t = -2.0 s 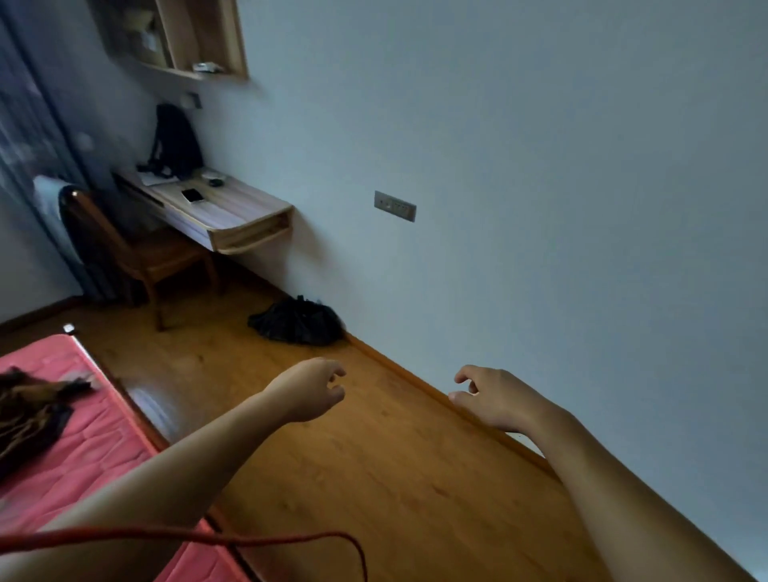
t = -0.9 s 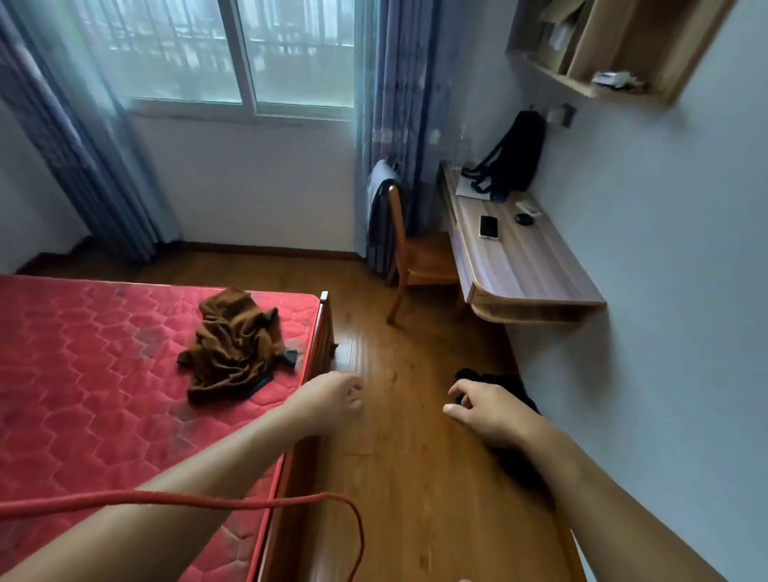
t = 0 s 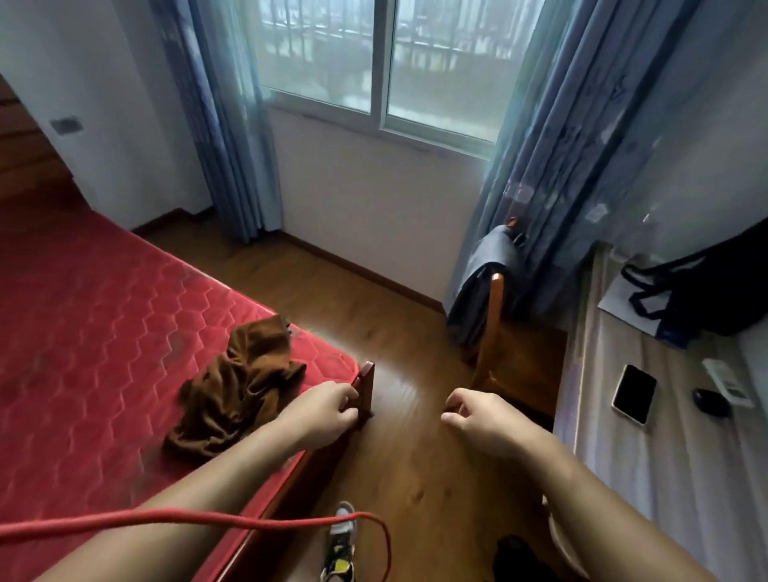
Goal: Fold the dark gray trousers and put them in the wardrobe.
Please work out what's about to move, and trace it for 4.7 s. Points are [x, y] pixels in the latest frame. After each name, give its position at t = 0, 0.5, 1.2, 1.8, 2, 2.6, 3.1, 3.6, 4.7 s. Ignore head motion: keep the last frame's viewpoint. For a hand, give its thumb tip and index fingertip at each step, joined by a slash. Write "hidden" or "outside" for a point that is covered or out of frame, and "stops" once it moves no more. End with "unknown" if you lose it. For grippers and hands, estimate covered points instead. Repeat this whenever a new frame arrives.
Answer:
dark gray trousers: [482, 276] [482, 276] [497, 269] [485, 289] [490, 280] [374, 196] [241, 210] [159, 299] [30, 336]
left hand: [354, 409]/[356, 398] [415, 278]/[417, 277] [501, 247]/[507, 223] [488, 247]/[496, 238] [491, 238]/[491, 233] [374, 125]/[380, 111] [165, 135]/[157, 119] [163, 240]/[76, 223] outside
right hand: [441, 413]/[446, 404] [483, 292]/[491, 294] [520, 260]/[530, 250] [508, 261]/[504, 251] [509, 241]/[510, 241] [421, 181]/[413, 182] [278, 133]/[273, 137] [35, 150]/[30, 152] outside

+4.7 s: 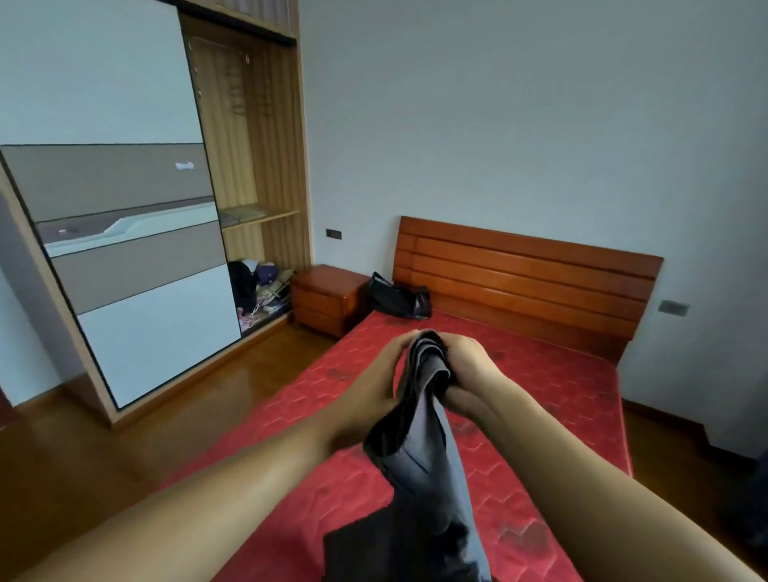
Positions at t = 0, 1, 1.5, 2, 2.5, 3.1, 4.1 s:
dark gray trousers: [426, 474] [328, 311] [319, 327] [310, 347] [312, 329] [325, 330] [292, 329]
left hand: [437, 384]/[428, 331] [270, 206]/[261, 186] [261, 217]/[269, 210] [268, 233]/[263, 244] [254, 194]/[259, 216] [261, 204]/[261, 211] [304, 204]/[310, 201]
right hand: [427, 346]/[416, 351] [452, 221]/[468, 228] [477, 251]/[455, 224] [439, 272]/[457, 291] [445, 227]/[442, 240] [462, 239]/[462, 219] [378, 206]/[374, 196]

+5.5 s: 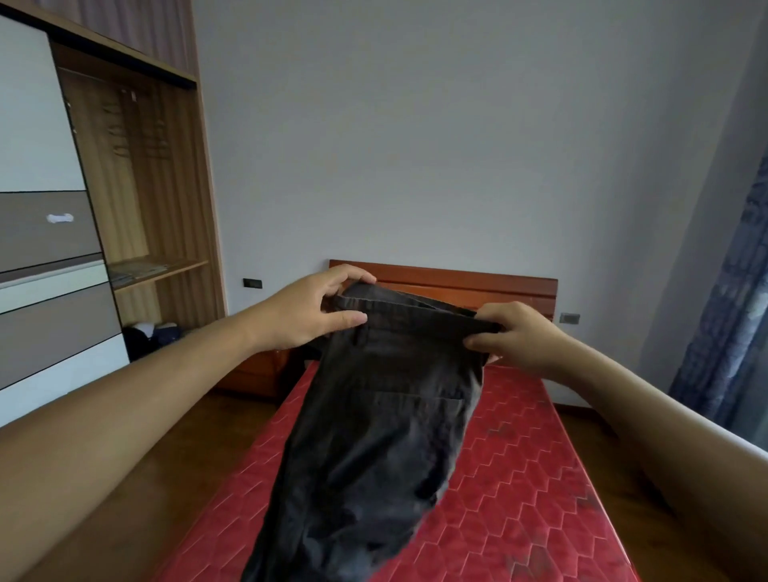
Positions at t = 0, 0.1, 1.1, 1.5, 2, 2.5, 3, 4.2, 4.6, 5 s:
dark gray trousers: [378, 444] [384, 441] [462, 465] [457, 472] [409, 464] [418, 479] [423, 457] [385, 506] [326, 462] [279, 420]
left hand: [366, 316]/[377, 282] [356, 322]/[358, 291] [382, 372]/[388, 335] [384, 366]/[374, 365] [373, 327]/[368, 315] [420, 352]/[418, 333] [396, 311]/[405, 282] [361, 338]/[369, 302] [260, 328]/[266, 297] [245, 306]/[258, 287]
right hand: [467, 341]/[470, 345] [464, 331]/[469, 335] [501, 331]/[503, 334] [497, 340]/[499, 343] [489, 353]/[501, 346] [430, 345]/[453, 292] [519, 447]/[514, 457] [430, 439]/[414, 444] [412, 406]/[399, 407] [391, 417]/[391, 420]

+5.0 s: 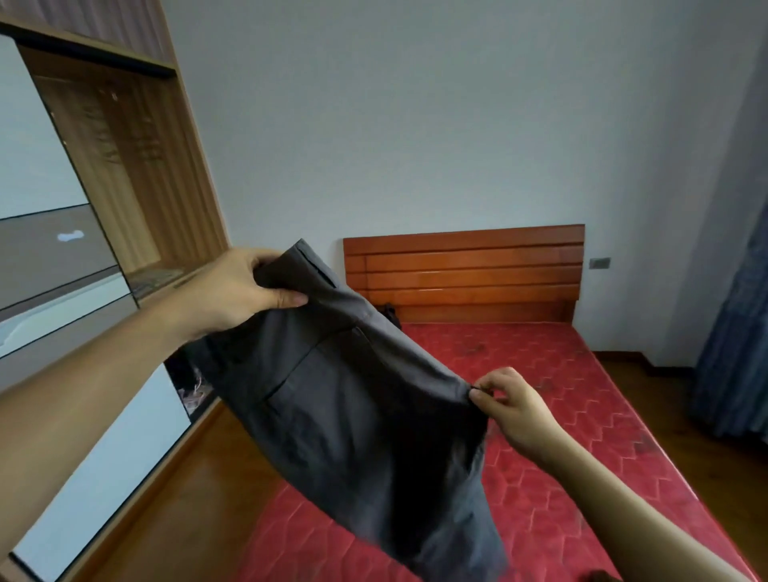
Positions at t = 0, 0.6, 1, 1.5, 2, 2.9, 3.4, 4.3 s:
dark gray trousers: [366, 420] [369, 440] [377, 431] [429, 441] [458, 412] [444, 535] [437, 575] [437, 575]
left hand: [308, 302]/[319, 278] [376, 304]/[366, 296] [352, 290]/[351, 282] [346, 363]/[354, 338] [331, 298]/[334, 256] [397, 387]/[404, 377] [404, 471]/[403, 448] outside
right hand: [471, 397]/[473, 400] [377, 337]/[386, 340] [453, 455]/[451, 452] [426, 338]/[419, 327] [500, 295]/[494, 264] [479, 397]/[470, 381] [472, 469]/[474, 453] outside

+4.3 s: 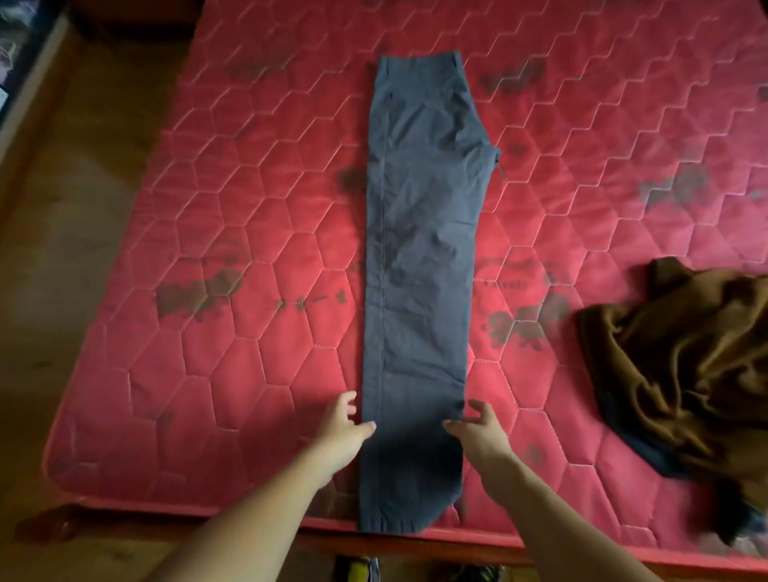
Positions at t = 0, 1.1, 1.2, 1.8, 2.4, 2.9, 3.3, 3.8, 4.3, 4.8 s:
dark gray trousers: [420, 288] [420, 287] [422, 278] [426, 204] [422, 205] [424, 225] [426, 235] [424, 297] stops
left hand: [371, 424]/[355, 393] [385, 485]/[368, 427] [384, 470]/[385, 420] [391, 289]/[373, 282] [387, 299]/[368, 285] [390, 329]/[375, 322] [395, 347]/[391, 329] [376, 435]/[364, 405] [411, 356]/[403, 315] [416, 269]/[408, 235]
right hand: [446, 428]/[465, 406] [465, 507]/[450, 432] [459, 488]/[437, 457] [448, 288]/[458, 281] [444, 301]/[455, 295] [455, 331]/[455, 329] [457, 344]/[454, 342] [464, 438]/[464, 430] [427, 361]/[434, 322] [424, 267]/[437, 231]

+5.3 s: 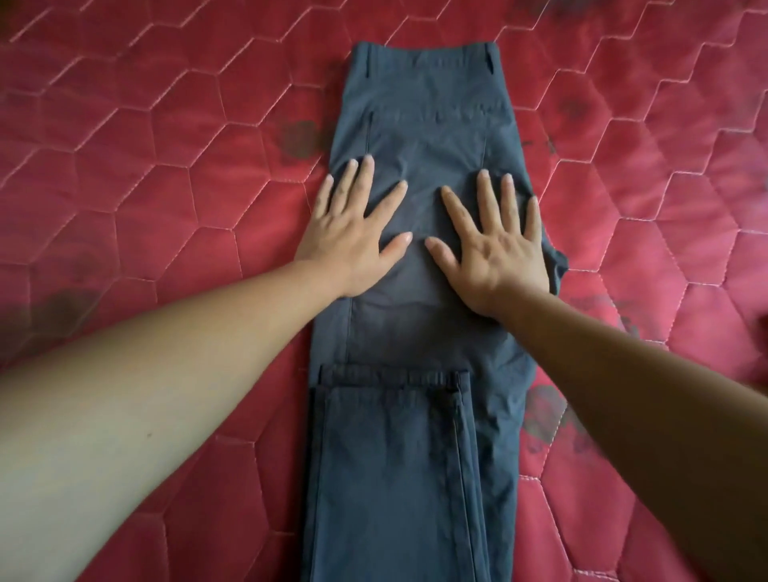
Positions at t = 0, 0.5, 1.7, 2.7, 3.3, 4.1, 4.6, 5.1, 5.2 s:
dark gray trousers: [420, 318] [421, 339] [419, 277] [417, 371] [415, 389] [416, 368] [415, 372] [418, 382] [419, 374]
left hand: [404, 235]/[397, 181] [367, 419]/[360, 356] [341, 206]/[320, 189] outside [311, 513]/[313, 471] [322, 520]/[319, 512] outside/[336, 577] [327, 510]/[335, 503] [329, 490]/[337, 482]
right hand: [432, 239]/[451, 189] [435, 429]/[451, 377] [490, 230]/[500, 244] outside [451, 527]/[446, 534] [448, 564]/[452, 559] outside/[451, 581] [449, 498]/[445, 506] [453, 479]/[446, 484]

